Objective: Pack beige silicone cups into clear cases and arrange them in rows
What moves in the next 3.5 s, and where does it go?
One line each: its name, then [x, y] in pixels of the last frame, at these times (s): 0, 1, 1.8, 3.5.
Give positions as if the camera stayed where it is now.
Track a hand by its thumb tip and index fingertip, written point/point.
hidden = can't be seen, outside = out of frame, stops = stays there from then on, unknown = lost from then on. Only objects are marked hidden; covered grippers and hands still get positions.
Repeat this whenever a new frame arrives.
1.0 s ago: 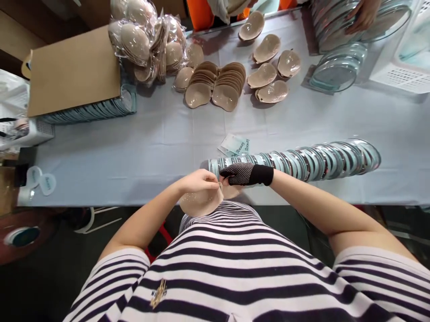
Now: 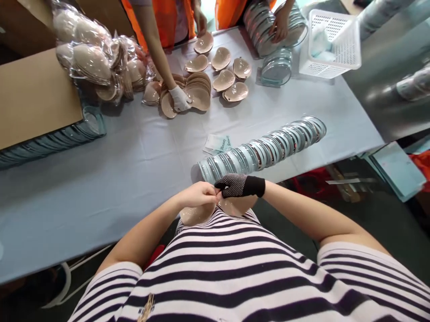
beige silicone cup pair: [216, 207] [209, 200] [199, 164] [192, 165]
left hand: [220, 200]/[213, 207] [207, 175]/[210, 171] [197, 169]/[196, 157] [173, 157]/[194, 156]
right hand: [219, 196]/[218, 197] [200, 192]/[186, 175] [218, 145]/[218, 136] [233, 147]/[229, 148]

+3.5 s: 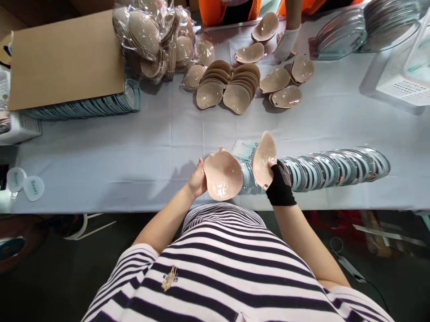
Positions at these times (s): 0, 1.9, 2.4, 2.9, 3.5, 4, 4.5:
beige silicone cup pair: [223, 174] [148, 162] stops
beige silicone cup pair: [264, 160] [189, 123] [226, 211] [225, 216] [236, 218] [232, 212] [228, 208]
left hand: [202, 156]/[222, 160] [211, 142]/[215, 142] [225, 201]/[226, 203] [227, 202]/[223, 207] [232, 209]/[230, 212] [226, 208]/[231, 203] [225, 181]/[226, 192]
right hand: [270, 163]/[263, 162] [223, 179]/[222, 179] [229, 198]/[228, 194] [229, 195]/[230, 198] [237, 204]/[233, 202] [244, 201]/[241, 203] [218, 194]/[207, 179]

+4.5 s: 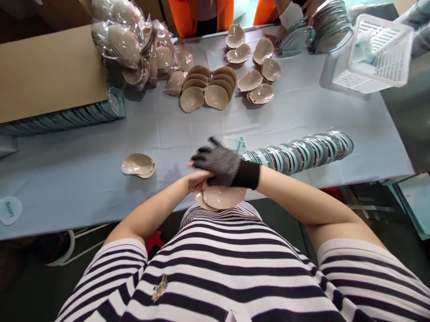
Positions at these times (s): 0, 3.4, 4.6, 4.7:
beige silicone cup pair: [220, 196] [272, 182] [265, 172] [263, 172]
left hand: [215, 172]/[217, 184] [264, 173]/[268, 170] [260, 181]/[261, 178] [260, 181]/[261, 178]
right hand: [208, 182]/[197, 170] [273, 190]/[278, 182] [266, 179]/[266, 177] [264, 178]/[264, 177]

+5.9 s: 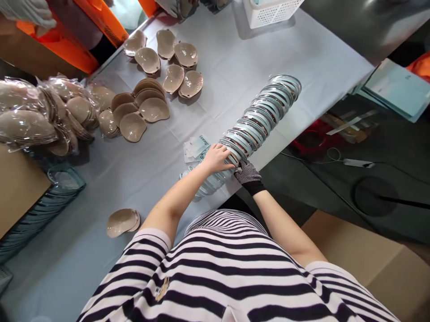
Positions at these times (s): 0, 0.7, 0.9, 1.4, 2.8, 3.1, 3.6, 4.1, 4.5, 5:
beige silicone cup pair: [191, 84] [191, 84] [191, 84] [194, 84] [189, 171] [191, 158] [184, 169] [223, 172] [245, 174] [233, 184]
white and teal sachet: hidden hidden hidden hidden [173, 168] [185, 172] [191, 174] [222, 177] [240, 179] hidden
left hand: [234, 167]/[230, 157] [235, 161]/[234, 156] [225, 155]/[230, 149] [183, 144]/[184, 143] [171, 159]/[178, 152] [182, 160]/[188, 157] [184, 166]/[187, 162] [215, 161]/[217, 156] [219, 172]/[224, 166] [222, 174]/[222, 172]
right hand: [236, 170]/[236, 166] [237, 164]/[237, 162] [230, 135]/[230, 134] [199, 91]/[200, 91] [182, 162]/[171, 161] [187, 182]/[175, 166] [197, 195]/[190, 167] unknown

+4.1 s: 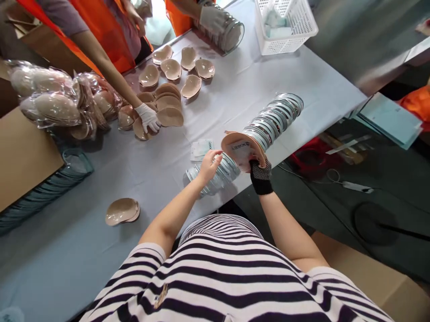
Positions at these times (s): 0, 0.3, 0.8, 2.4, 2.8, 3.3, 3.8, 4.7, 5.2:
beige silicone cup pair: [228, 169] [249, 173] [236, 184] [231, 174] [233, 171] [232, 172] hidden hidden hidden
white and teal sachet: [227, 175] [243, 180] hidden hidden hidden hidden hidden hidden hidden
left hand: [222, 159]/[224, 155] [223, 171]/[229, 167] [225, 175]/[225, 173] [228, 181]/[228, 177] [228, 183]/[226, 179] [228, 182]/[230, 176] [229, 181]/[230, 175] [232, 177]/[229, 175] [230, 171]/[231, 174]

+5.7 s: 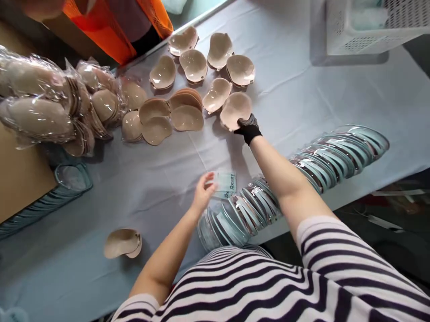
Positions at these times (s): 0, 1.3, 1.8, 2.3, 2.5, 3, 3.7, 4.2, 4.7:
beige silicone cup pair: [236, 110] [171, 252] outside outside outside outside outside [242, 302] hidden
white and teal sachet: hidden [205, 203] [209, 253] [261, 260] [270, 263] hidden hidden hidden hidden
left hand: [215, 183]/[213, 175] [177, 217]/[179, 206] [196, 233]/[199, 223] [253, 276]/[249, 255] [229, 236]/[231, 233] [233, 245]/[230, 233] [231, 244]/[238, 221] [234, 247]/[236, 220] [234, 245]/[233, 234]
right hand: [231, 127]/[233, 121] [197, 212]/[196, 202] [220, 288]/[231, 231] [271, 258]/[268, 242] [285, 268]/[283, 251] [249, 260]/[256, 242] [236, 250]/[240, 237] [239, 239]/[238, 228] [237, 247]/[233, 238]

